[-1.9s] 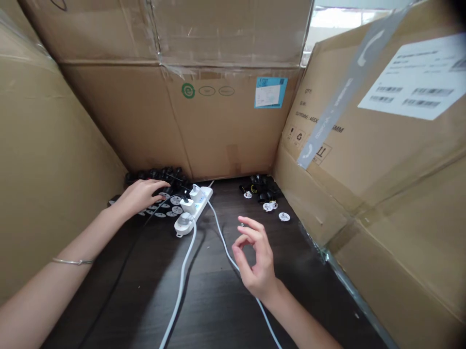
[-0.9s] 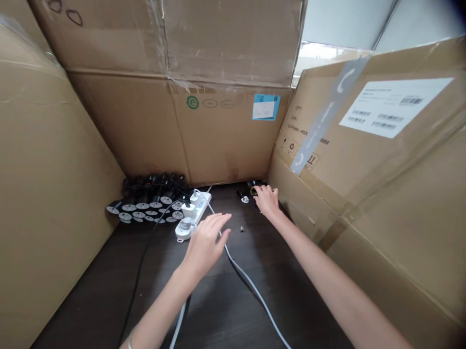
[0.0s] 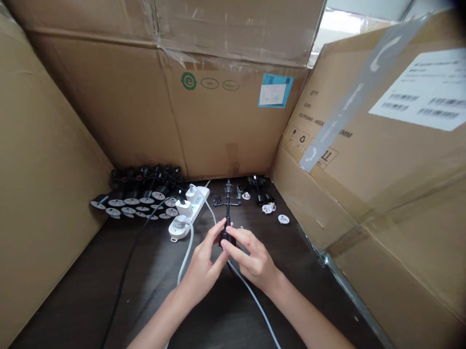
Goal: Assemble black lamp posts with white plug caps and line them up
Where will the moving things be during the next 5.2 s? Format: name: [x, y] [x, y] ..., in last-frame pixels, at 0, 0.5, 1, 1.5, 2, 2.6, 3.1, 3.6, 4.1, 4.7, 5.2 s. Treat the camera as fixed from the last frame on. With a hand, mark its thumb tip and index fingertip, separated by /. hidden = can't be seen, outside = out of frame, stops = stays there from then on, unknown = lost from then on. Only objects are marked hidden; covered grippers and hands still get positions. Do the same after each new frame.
black three-lantern lamp post: [227, 219] [233, 225] [235, 227] [230, 229] [231, 232] stops
round white plug cap: [283, 219] [283, 219] [283, 219] [283, 219] [282, 218] [270, 230] [272, 232] [245, 241] [236, 249] stops
left hand: [228, 248]/[225, 221] [229, 250]/[225, 225] [231, 249]/[235, 233] [232, 245]/[235, 230] [231, 245]/[234, 230] [224, 240]/[232, 226] [224, 238]/[230, 226] [222, 235]/[229, 223] [223, 237]/[230, 224] [226, 239]/[231, 224] [230, 241]/[234, 227]
right hand: [238, 250]/[221, 245] [236, 251]/[237, 235] [234, 249]/[242, 240] [234, 251]/[237, 242] [285, 215]/[286, 207] [274, 220]/[267, 215] [273, 231]/[273, 232] [249, 240]/[244, 233] [242, 248]/[241, 244] stops

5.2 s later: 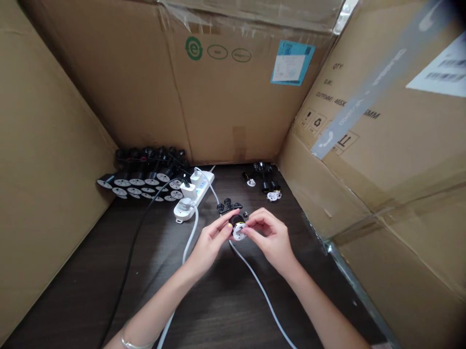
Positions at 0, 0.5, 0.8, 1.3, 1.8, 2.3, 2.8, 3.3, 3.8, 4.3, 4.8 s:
left hand: [234, 224]/[239, 211] [242, 235]/[242, 212] [241, 234]/[242, 214] [239, 233]/[232, 214] [236, 233]/[232, 223] [237, 233]/[234, 223] [238, 234]/[232, 222] [233, 228]/[232, 222] [239, 236]/[237, 221] stops
right hand: [244, 228]/[248, 229] [244, 227]/[249, 228] [245, 228]/[248, 227] [241, 230]/[245, 227] [242, 230]/[245, 228] [242, 231]/[245, 227] [244, 231]/[235, 215] stops

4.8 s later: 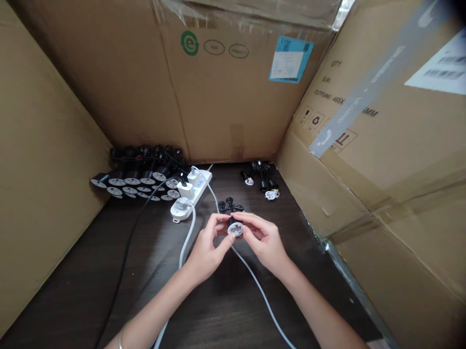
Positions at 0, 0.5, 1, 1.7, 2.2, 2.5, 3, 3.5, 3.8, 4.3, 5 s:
right hand: [242, 228]/[233, 217] [241, 230]/[235, 223] [240, 230]/[236, 228] [240, 232]/[235, 224] [240, 230]/[237, 229] [241, 229]/[237, 228] [242, 230]/[238, 224] [246, 231]/[235, 225] [245, 230]/[238, 228] [245, 230]/[242, 230] [241, 231]/[237, 215]

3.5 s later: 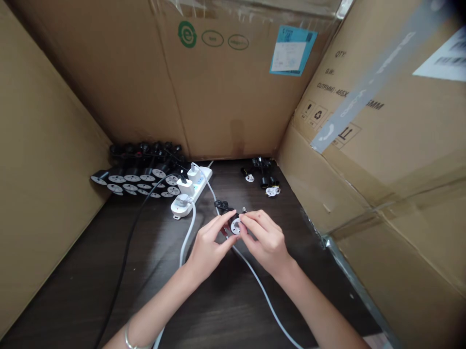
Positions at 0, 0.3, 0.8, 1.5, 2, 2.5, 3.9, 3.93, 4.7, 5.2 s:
black three-lantern lamp post: [229, 213] [231, 214] [232, 212] [233, 209] [230, 211] [228, 214] [234, 212] [234, 212] [232, 210] [234, 203]
left hand: [238, 234]/[237, 213] [239, 235]/[237, 213] [234, 229]/[235, 214] [231, 226]/[229, 213] [230, 227]/[228, 218] [231, 225]/[227, 223] [231, 225]/[230, 220] [231, 225]/[229, 220] [232, 226]/[230, 220] [231, 227]/[231, 211]
right hand: [245, 227]/[235, 221] [245, 226]/[238, 224] [244, 226]/[242, 226] [240, 227]/[236, 211] [238, 228]/[233, 215] [236, 230]/[234, 220] [235, 229]/[232, 214] [235, 229]/[231, 215] [240, 227]/[232, 217] [237, 231]/[229, 213]

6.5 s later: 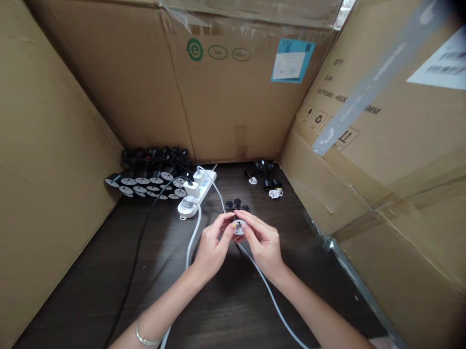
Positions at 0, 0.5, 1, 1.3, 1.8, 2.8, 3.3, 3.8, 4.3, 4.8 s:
black three-lantern lamp post: [237, 210] [235, 209] [211, 198] [111, 141] [126, 161] [129, 164] stops
round white plug cap: [239, 228] [237, 229] [212, 217] [115, 166] [123, 171] stops
black three-lantern lamp post: hidden hidden hidden hidden [266, 175] [266, 175] [266, 175] [266, 175] [269, 172] [243, 203]
left hand: [234, 225]/[237, 216] [242, 232]/[238, 217] [218, 220]/[215, 203] [127, 170]/[115, 151] [135, 172]/[132, 161] [232, 225]/[237, 213] [232, 232]/[238, 223] [232, 238]/[239, 232] [232, 240]/[238, 235] [230, 229]/[228, 203]
right hand: [245, 227]/[237, 214] [244, 226]/[235, 215] [254, 230]/[259, 205] [252, 233]/[253, 213] [252, 229]/[251, 211] [278, 200]/[276, 188] [272, 208]/[268, 200] [266, 188]/[261, 180] [276, 174]/[270, 167] [258, 204]/[251, 192]

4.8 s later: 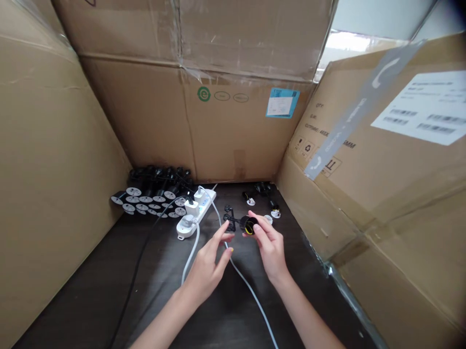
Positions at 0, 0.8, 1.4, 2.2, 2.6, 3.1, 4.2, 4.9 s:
black three-lantern lamp post: [242, 223] [232, 227] [232, 227] [224, 235] [228, 239] [229, 241] [227, 233] [229, 232]
round white plug cap: [268, 220] [268, 220] [268, 220] [268, 220] [268, 219] [263, 228] [229, 249] [231, 249]
left hand: [229, 250]/[228, 222] [228, 245]/[230, 226] [225, 251]/[234, 232] [227, 254]/[233, 238] [235, 252]/[233, 240] [237, 256]/[236, 245] [226, 237]/[232, 234] [235, 255]/[235, 233]
right hand: [256, 225]/[250, 213] [238, 247]/[239, 236] [234, 249]/[235, 233] [233, 259]/[220, 253] [272, 224]/[263, 209] [266, 225]/[259, 222] [235, 246]/[239, 252] [236, 245]/[241, 247]

